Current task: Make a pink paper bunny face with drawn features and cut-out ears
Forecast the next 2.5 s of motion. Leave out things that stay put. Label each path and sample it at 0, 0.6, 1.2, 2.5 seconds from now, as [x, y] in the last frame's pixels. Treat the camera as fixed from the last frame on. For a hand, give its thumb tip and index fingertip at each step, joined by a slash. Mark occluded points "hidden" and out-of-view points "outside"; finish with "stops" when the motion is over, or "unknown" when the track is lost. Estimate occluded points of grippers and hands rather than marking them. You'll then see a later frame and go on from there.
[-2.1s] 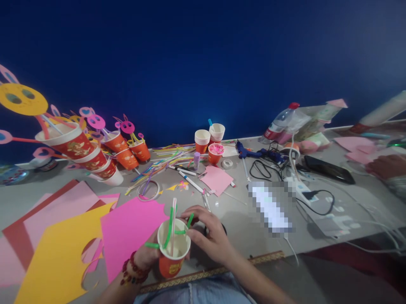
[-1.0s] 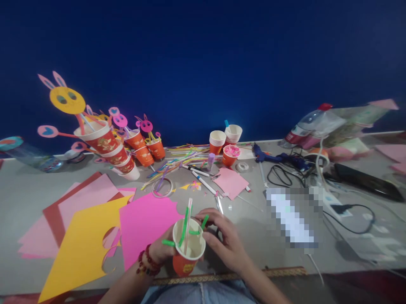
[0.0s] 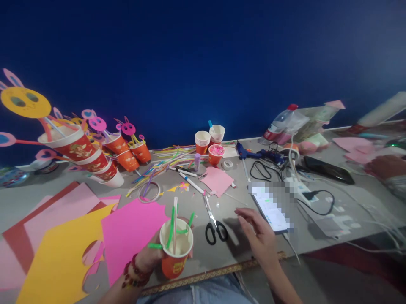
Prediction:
right hand: [242, 218]/[238, 212] [269, 223]/[295, 210] [260, 230]/[272, 214] [239, 231]/[246, 212]

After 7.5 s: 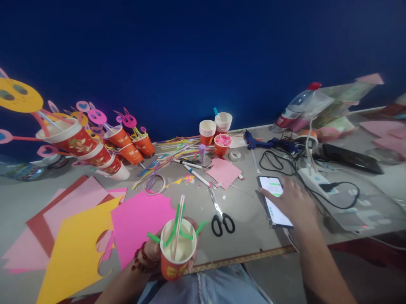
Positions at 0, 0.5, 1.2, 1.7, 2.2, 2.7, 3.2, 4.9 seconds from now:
left hand: [153, 246]/[193, 232] [163, 234]/[192, 230] [154, 245]/[192, 228] [156, 244]/[194, 229] [156, 241]/[193, 230] [162, 233]/[191, 232] [160, 236]/[192, 231] unknown
right hand: [263, 186]/[282, 178] [262, 183]/[281, 178] [261, 182]/[282, 179] [261, 182]/[280, 179] [261, 182]/[279, 179] [261, 181]/[279, 180] [261, 182]/[280, 181] [195, 248]/[184, 223]

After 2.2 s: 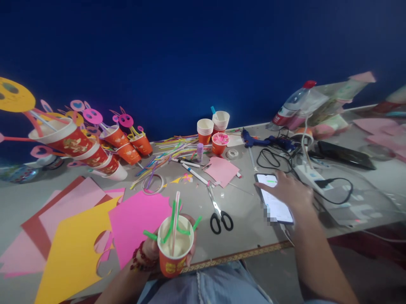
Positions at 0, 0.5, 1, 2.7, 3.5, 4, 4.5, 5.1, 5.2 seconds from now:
red paper cup with green straws: [175, 248] [175, 249] [176, 249] hidden [182, 238] [184, 227] [189, 220] stops
left hand: [154, 240]/[191, 228] [160, 232]/[189, 230] [159, 235]/[190, 230] unknown
right hand: [258, 180]/[276, 176] [258, 179]/[276, 177] [258, 180]/[277, 178] [193, 245]/[182, 221] [189, 256]/[179, 224] [198, 234]/[192, 215] [203, 226]/[197, 224] [201, 229]/[197, 224] [200, 229]/[197, 223]

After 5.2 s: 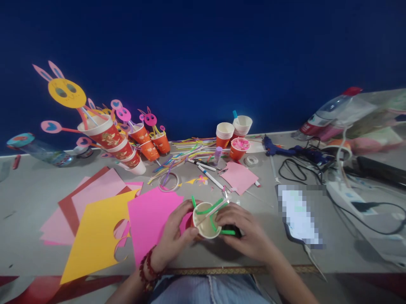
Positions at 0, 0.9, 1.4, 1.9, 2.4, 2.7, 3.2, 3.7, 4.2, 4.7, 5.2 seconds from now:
red paper cup with green straws: [206, 221] [176, 200] [161, 181] [168, 183] [165, 180] [163, 179] [163, 180] [164, 179] [165, 181] [163, 174] [163, 173]
bright pink paper sheet: [154, 220] [154, 220] [154, 220] [154, 220] [154, 220] [154, 220] [154, 220] [154, 220] [160, 232] [167, 237] [187, 216]
left hand: [199, 227]/[202, 206] [174, 189]/[171, 179] [160, 171]/[153, 163] [168, 171]/[161, 159] [167, 179]/[156, 160] [165, 179]/[154, 160] [164, 179]/[153, 159] [168, 184]/[156, 162] [169, 189]/[147, 169] [169, 182]/[146, 161] [194, 242]/[201, 214]
right hand: [218, 234]/[216, 227] [221, 219]/[217, 212] [224, 220]/[218, 215] [225, 218]/[219, 215] [225, 218]/[220, 214] [225, 218]/[220, 214] [226, 218]/[220, 214] [225, 219]/[219, 215] [188, 257]/[177, 237] [199, 268]/[185, 254] [210, 258]/[199, 242]

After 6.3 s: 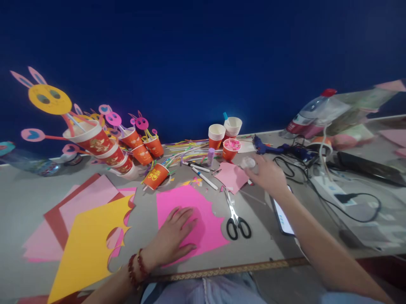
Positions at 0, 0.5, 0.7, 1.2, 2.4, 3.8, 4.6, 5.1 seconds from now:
small clear tape roll: [248, 164] [226, 225] [222, 239] [227, 236] [224, 236] [216, 235] stops
left hand: [194, 244]/[200, 222] [205, 263]/[214, 238] [205, 253]/[210, 226] [193, 208]/[199, 193] [192, 237]/[195, 236] [211, 243]/[215, 224] [215, 247]/[216, 224] [218, 251]/[217, 226]
right hand: [246, 169]/[249, 158] [231, 234]/[226, 213] [226, 249]/[220, 224] [230, 244]/[225, 225] [227, 243]/[225, 223] [229, 246]/[225, 224] [219, 244]/[215, 223] [216, 239]/[212, 221]

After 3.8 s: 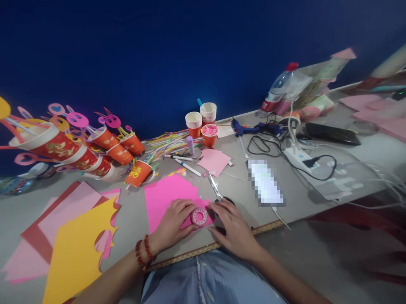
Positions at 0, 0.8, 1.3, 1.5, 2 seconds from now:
right hand: [213, 225]/[208, 205] [203, 225]/[197, 207] [201, 221]/[195, 206] [201, 222]/[195, 203] [196, 155]/[199, 159]

